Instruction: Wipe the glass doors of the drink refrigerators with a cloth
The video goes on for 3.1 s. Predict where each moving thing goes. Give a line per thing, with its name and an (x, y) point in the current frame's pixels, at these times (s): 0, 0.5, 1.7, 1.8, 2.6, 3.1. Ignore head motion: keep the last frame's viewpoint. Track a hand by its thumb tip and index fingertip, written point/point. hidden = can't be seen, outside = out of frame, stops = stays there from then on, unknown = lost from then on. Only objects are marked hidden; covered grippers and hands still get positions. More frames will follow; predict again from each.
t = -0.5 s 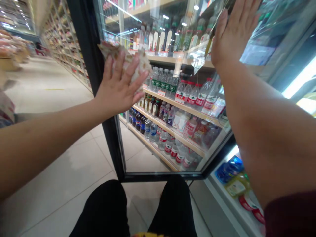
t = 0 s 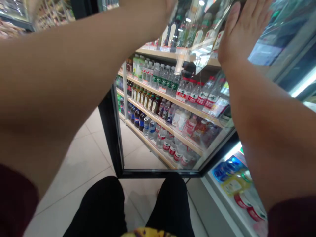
beige patterned cloth: (162, 87) (183, 108) (144, 81) (124, 24) (169, 34) (194, 39)
right hand: (229, 7)/outside (233, 7)/outside (234, 10)/outside (235, 9)/outside (237, 7)/outside (233, 6)/outside

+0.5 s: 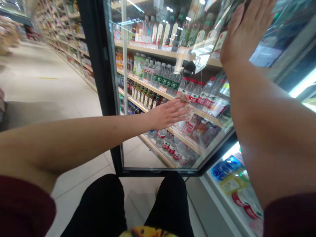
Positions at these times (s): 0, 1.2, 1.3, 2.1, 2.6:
beige patterned cloth: (184, 107) (146, 80) (128, 23) (173, 34) (197, 39)
left hand: (176, 121)/(190, 117) (151, 105)/(161, 87) (149, 68)/(155, 36) unknown

